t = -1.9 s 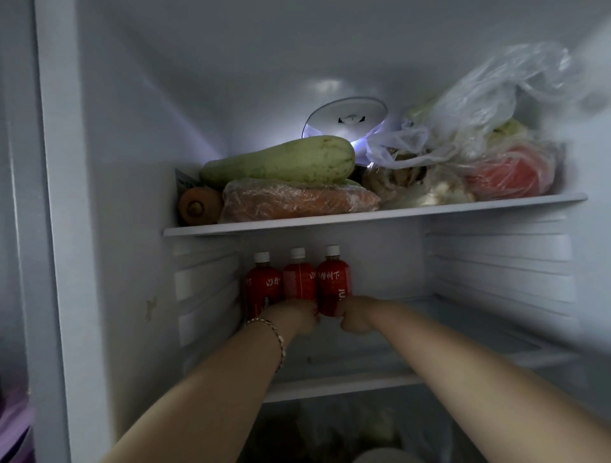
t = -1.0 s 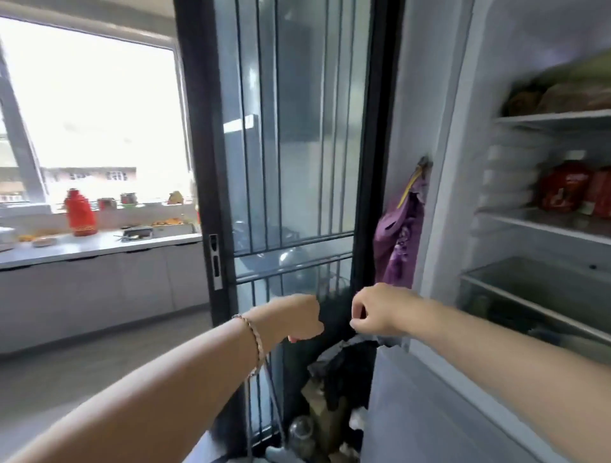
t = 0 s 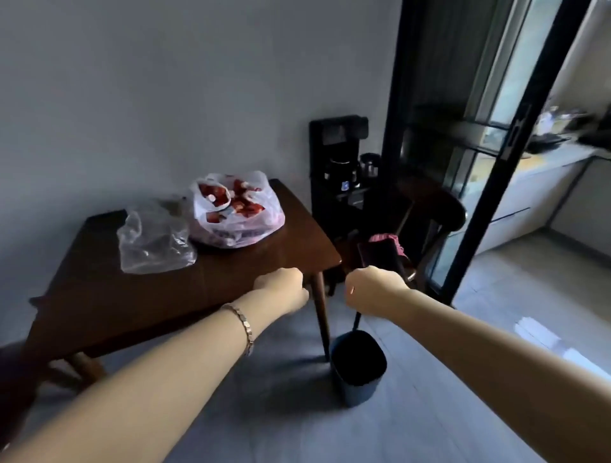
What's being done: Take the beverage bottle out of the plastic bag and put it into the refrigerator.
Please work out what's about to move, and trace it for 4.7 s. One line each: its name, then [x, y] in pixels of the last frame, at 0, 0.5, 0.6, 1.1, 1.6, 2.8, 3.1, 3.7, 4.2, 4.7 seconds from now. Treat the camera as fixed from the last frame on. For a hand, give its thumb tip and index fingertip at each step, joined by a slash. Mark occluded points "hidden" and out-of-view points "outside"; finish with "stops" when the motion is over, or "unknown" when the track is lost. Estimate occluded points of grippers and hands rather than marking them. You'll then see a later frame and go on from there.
red juice bottle with white cap: hidden [210, 203] [210, 203] [210, 203] [206, 202] [200, 203] [205, 204] [214, 175] [258, 188] [385, 287]
red juice bottle with white cap: hidden [216, 186] [216, 186] [216, 186] [216, 186] [215, 183] [224, 182] [227, 134] [267, 156] [390, 264]
red juice bottle with white cap: hidden [241, 206] [241, 206] [232, 217] [250, 212] [237, 205] [238, 201] [247, 150] [275, 182] [362, 321]
left hand: [302, 285]/[299, 286] [231, 218]/[230, 224] [228, 209]/[227, 215] [229, 192]/[233, 194] [208, 198]/[206, 192] [201, 208]/[202, 201] [202, 206]/[204, 202] [216, 153]/[211, 152] [266, 167]/[262, 163] [401, 269]/[417, 261]
right hand: [352, 290]/[349, 293] [253, 220]/[256, 226] [248, 211]/[249, 217] [231, 217]/[232, 212] [227, 217]/[222, 210] [222, 190]/[230, 193] [229, 188]/[236, 186] [230, 137]/[236, 133] [274, 162]/[285, 160] [407, 275]/[427, 288]

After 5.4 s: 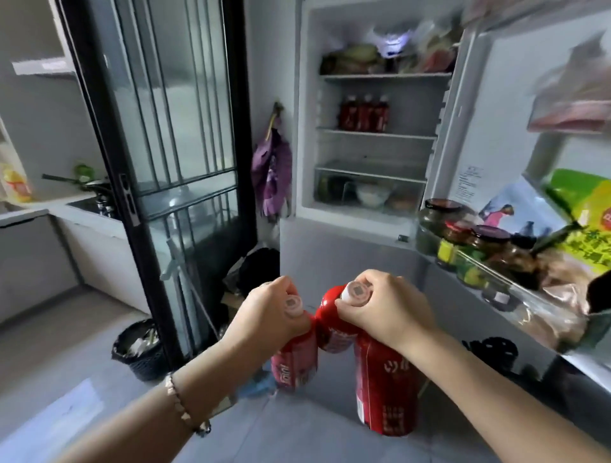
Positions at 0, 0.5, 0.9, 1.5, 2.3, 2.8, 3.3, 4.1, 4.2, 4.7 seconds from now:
red juice bottle with white cap: [294, 351] [315, 197] [348, 126] [359, 111] [356, 114] [356, 114] [358, 111] [360, 113] [360, 113] [360, 119]
red juice bottle with white cap: [336, 320] [338, 185] [366, 118] [380, 109] [380, 116] [378, 117] [377, 117] [380, 117] [391, 118] [414, 111]
red juice bottle with white cap: [387, 382] [341, 190] [363, 127] [378, 113] [387, 113] [391, 112] [387, 106] [380, 98] stops
left hand: [311, 316]/[295, 305] [326, 179]/[323, 172] [356, 114]/[353, 106] [367, 96]/[366, 90] [386, 114]/[381, 101] [384, 121]/[375, 101] [382, 120]/[372, 107] [380, 124]/[373, 106] [380, 118]/[373, 108] [347, 101]/[346, 99]
right hand: [334, 299]/[352, 292] [339, 173]/[350, 175] [366, 106]/[376, 111] [379, 88]/[390, 92] [405, 88]/[405, 94] [390, 110]/[414, 94] [390, 114]/[392, 116] [370, 117]/[382, 104] [378, 117]/[393, 106] [386, 121]/[417, 97]

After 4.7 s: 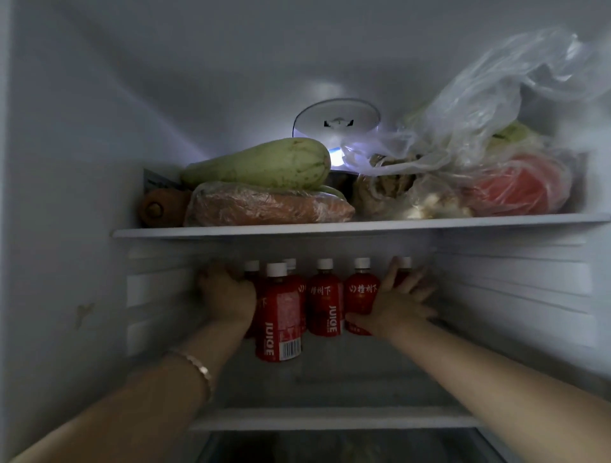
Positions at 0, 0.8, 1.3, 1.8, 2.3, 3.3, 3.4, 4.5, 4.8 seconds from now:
red juice bottle with white cap: [279, 315] [279, 315] [258, 315] [246, 306] [190, 366] hidden hidden hidden hidden
left hand: [240, 278]/[237, 271] [239, 273]/[242, 279] [287, 311]/[247, 272] [250, 313]/[222, 284] outside unknown
right hand: [345, 316]/[399, 259] [331, 315]/[342, 277] [329, 332]/[326, 320] [327, 345]/[331, 349] outside unknown

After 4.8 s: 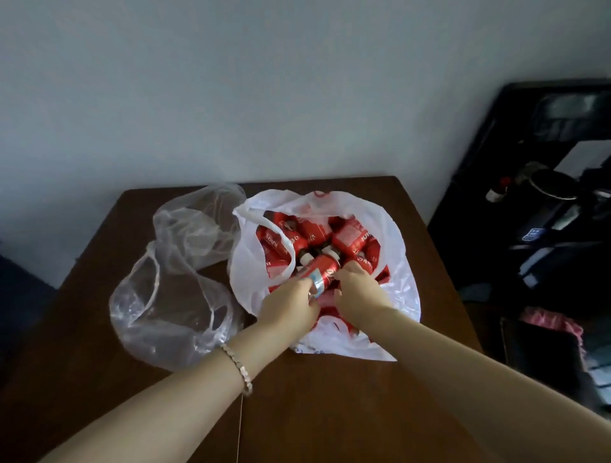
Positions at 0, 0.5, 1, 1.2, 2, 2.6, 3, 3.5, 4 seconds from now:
red and blue soda can: [317, 275] [318, 283] [309, 280] [305, 284] [295, 284] [299, 286] [302, 288] [308, 244] [529, 386]
red juice bottle with white cap: [357, 266] [350, 286] [346, 294] [347, 300] [350, 297] [348, 302] [348, 302] [374, 283] outside
red juice bottle with white cap: [349, 237] [349, 237] [349, 237] [349, 237] [351, 234] [351, 242] [342, 251] [339, 222] outside
left hand: [314, 291]/[312, 281] [336, 272]/[326, 248] [322, 282]/[320, 257] [323, 281]/[317, 251] [310, 281]/[297, 259] [316, 283]/[304, 262] [318, 288]/[307, 264] [331, 242]/[323, 207] [610, 427]/outside
right hand: [326, 288]/[327, 278] [327, 264]/[357, 265] [327, 275]/[341, 262] [339, 268]/[346, 270] [338, 260]/[336, 252] [341, 260]/[344, 255] [346, 258]/[340, 254] [360, 223]/[341, 212] outside

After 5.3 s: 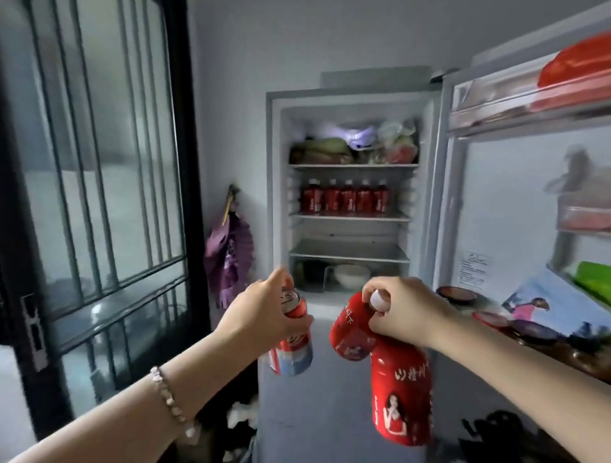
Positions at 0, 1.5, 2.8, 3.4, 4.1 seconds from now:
red and blue soda can: [290, 334] [336, 202] [330, 196] stops
red juice bottle with white cap: [401, 387] [358, 203] [370, 201] [360, 195] [360, 193]
red juice bottle with white cap: [356, 327] [350, 199] stops
left hand: [314, 317]/[293, 289] [345, 190]/[341, 184] [358, 201]/[345, 189] [343, 201]/[339, 200] [332, 200]/[308, 186]
right hand: [372, 316]/[359, 302] [353, 188]/[353, 185] [379, 177]/[380, 181] [352, 204]/[378, 189] [340, 203]/[369, 185]

